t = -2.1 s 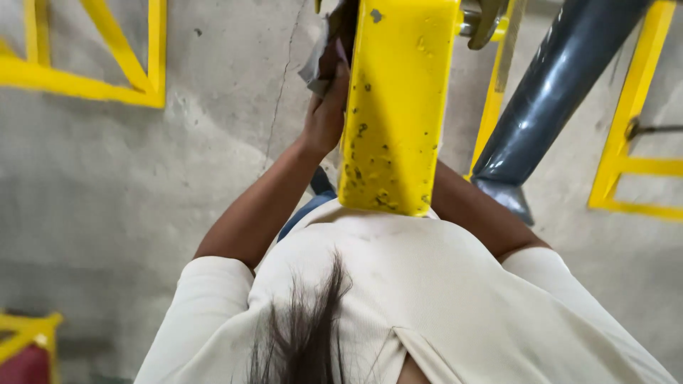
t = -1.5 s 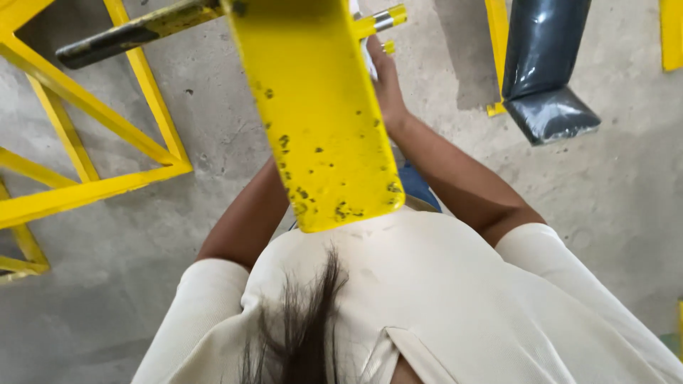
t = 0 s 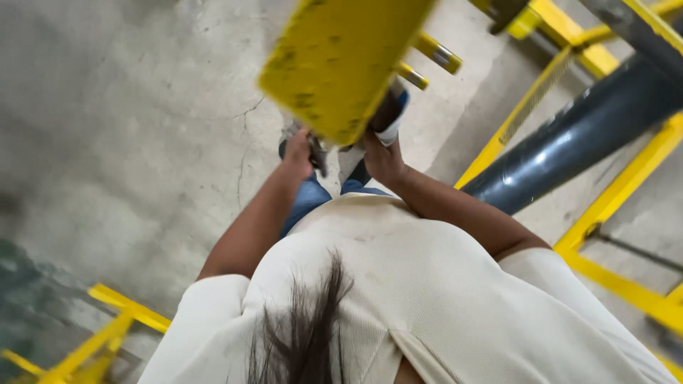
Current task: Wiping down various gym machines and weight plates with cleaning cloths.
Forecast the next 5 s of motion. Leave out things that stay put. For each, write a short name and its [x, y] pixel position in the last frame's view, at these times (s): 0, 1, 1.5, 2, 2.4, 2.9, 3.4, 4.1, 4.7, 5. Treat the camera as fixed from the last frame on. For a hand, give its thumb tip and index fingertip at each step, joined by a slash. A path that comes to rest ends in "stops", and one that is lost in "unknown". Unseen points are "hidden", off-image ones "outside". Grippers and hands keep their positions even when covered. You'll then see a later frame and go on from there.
grey-brown cloth: [316, 153] [306, 131] [188, 122] [140, 88] outside outside outside outside outside outside
white and blue cloth: [391, 112] [331, 162] [240, 128] [188, 54] outside outside outside outside outside outside
left hand: [311, 124]/[318, 129] [314, 135]/[329, 135] [192, 134]/[206, 120] [142, 104]/[159, 95] [184, 0]/outside outside outside outside outside outside
right hand: [360, 129]/[361, 104] [336, 138]/[322, 129] [240, 112]/[223, 105] [170, 48]/[169, 47] outside outside outside outside outside outside

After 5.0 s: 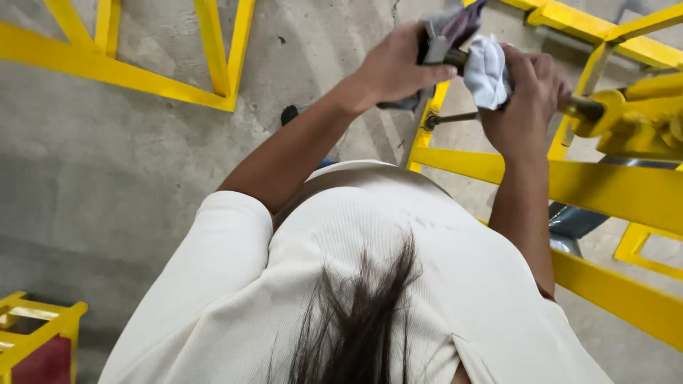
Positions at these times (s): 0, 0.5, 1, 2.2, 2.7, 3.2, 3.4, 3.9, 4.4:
grey-brown cloth: [443, 41] outside outside hidden outside [190, 25] [152, 64] [29, 67] outside
white and blue cloth: [486, 71] outside outside outside outside [194, 30] [185, 73] [8, 27] [35, 23]
right hand: [482, 85]/[500, 48] outside outside outside outside [176, 41]/[195, 9] [169, 80]/[163, 74] outside [2, 21]/outside

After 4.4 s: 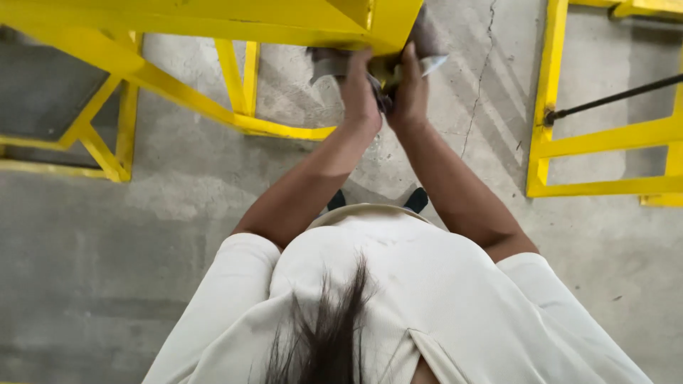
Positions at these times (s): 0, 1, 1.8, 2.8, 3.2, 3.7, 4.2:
grey-brown cloth: [333, 66] hidden outside hidden hidden outside outside
white and blue cloth: [425, 47] [253, 26] [104, 12] outside [39, 15] [146, 55] [346, 69]
left hand: [362, 52]/[360, 42] [249, 50]/[266, 13] outside [143, 48]/[167, 28] [65, 48]/[104, 26] outside [350, 22]/outside
right hand: [409, 48]/[405, 30] [256, 48]/outside [103, 32]/outside [78, 25]/outside [48, 54]/[8, 17] [192, 24]/[148, 11] [365, 37]/[340, 7]

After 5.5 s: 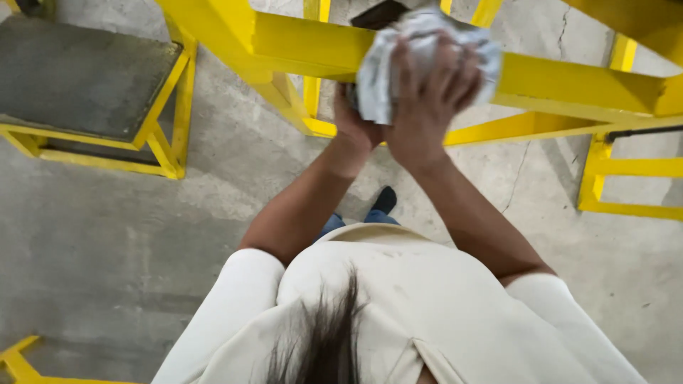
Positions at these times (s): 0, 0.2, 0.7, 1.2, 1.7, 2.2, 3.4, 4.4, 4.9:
grey-brown cloth: [376, 17] [302, 125] [216, 30] [245, 65] [263, 85] [240, 71] [252, 70] [140, 254] [123, 236]
white and blue cloth: [425, 64] [343, 84] [281, 56] [322, 67] [324, 99] [312, 90] hidden [160, 242] [226, 167]
left hand: [341, 74]/[375, 53] [288, 87]/[328, 68] [162, 2]/[186, 2] [238, 67]/[245, 49] [268, 88]/[279, 80] [254, 75]/[251, 58] [318, 65]/[254, 39] [156, 247]/[133, 248] [142, 237]/[137, 238]
right hand: [397, 89]/[407, 45] [331, 96]/[335, 63] [274, 69]/[258, 36] [252, 97]/[250, 65] [330, 98]/[319, 86] [301, 107]/[293, 84] [314, 97]/[305, 81] [177, 240]/[148, 240] [231, 174]/[233, 159]

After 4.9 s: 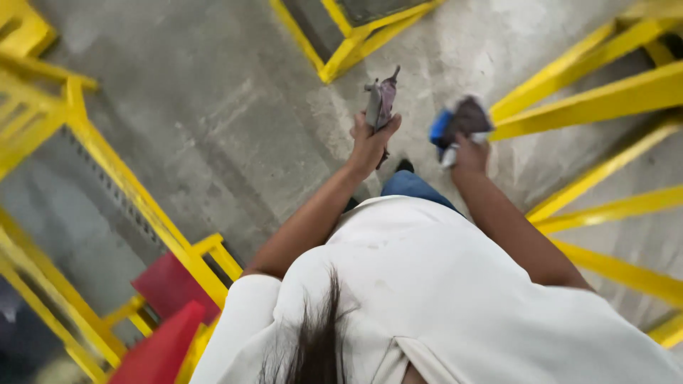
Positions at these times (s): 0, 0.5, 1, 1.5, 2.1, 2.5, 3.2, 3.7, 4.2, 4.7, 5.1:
grey-brown cloth: [380, 105] [564, 74] [626, 84] [641, 81] [616, 96] [658, 74] [630, 79] [587, 89] [608, 90] [617, 88] [585, 96]
white and blue cloth: [459, 126] [654, 145] [648, 147] [640, 150] [605, 125] [643, 135] [621, 124] [621, 91] [580, 129] [593, 153] [614, 149]
left hand: [399, 119]/[378, 115] [572, 94]/[555, 81] [643, 94]/[613, 91] [657, 79]/[632, 99] [627, 96]/[620, 117] [647, 78]/[639, 108] [635, 87]/[633, 104] [625, 76]/[603, 114] [623, 89]/[612, 119] [627, 86]/[620, 112] [620, 87]/[626, 109]
right hand: [460, 134]/[469, 125] outside/[682, 125] [663, 141]/[666, 128] [656, 146]/[662, 138] [613, 114]/[612, 111] [643, 111]/[627, 126] [628, 103]/[630, 122] [622, 134]/[627, 126] [611, 138]/[617, 131] [604, 147]/[609, 144] [608, 140]/[617, 136]

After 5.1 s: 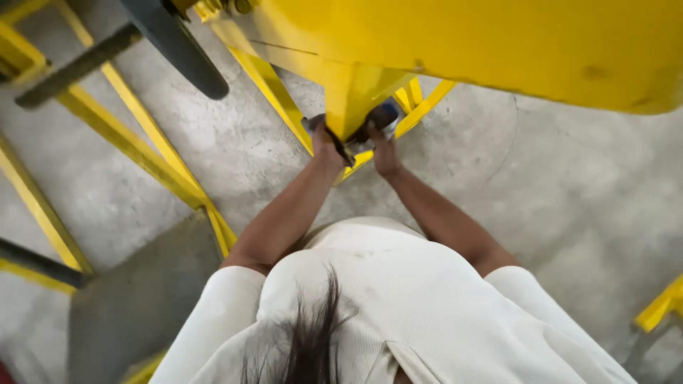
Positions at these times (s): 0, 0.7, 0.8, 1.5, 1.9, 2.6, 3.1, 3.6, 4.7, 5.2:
grey-brown cloth: [329, 137] [327, 138] [329, 142] [327, 140] [313, 126] [317, 130] [310, 150] [333, 167] [346, 171] [311, 151]
white and blue cloth: [381, 119] [359, 123] [366, 114] [370, 127] [375, 120] [376, 118] [364, 123] [361, 145] [346, 139] [358, 130]
left hand: [324, 113]/[342, 104] [321, 125]/[330, 110] [323, 123]/[331, 110] [326, 138]/[323, 125] [329, 131]/[318, 117] [333, 137]/[317, 117] [324, 148]/[316, 134] [338, 166]/[327, 153] [356, 167]/[337, 167] [327, 141]/[308, 128]
right hand: [372, 125]/[368, 116] [353, 111]/[340, 109] [358, 111]/[350, 103] [366, 134]/[359, 119] [367, 126]/[353, 118] [370, 117]/[355, 107] [357, 129]/[344, 118] [357, 150]/[348, 138] [342, 145]/[333, 149] [357, 132]/[344, 131]

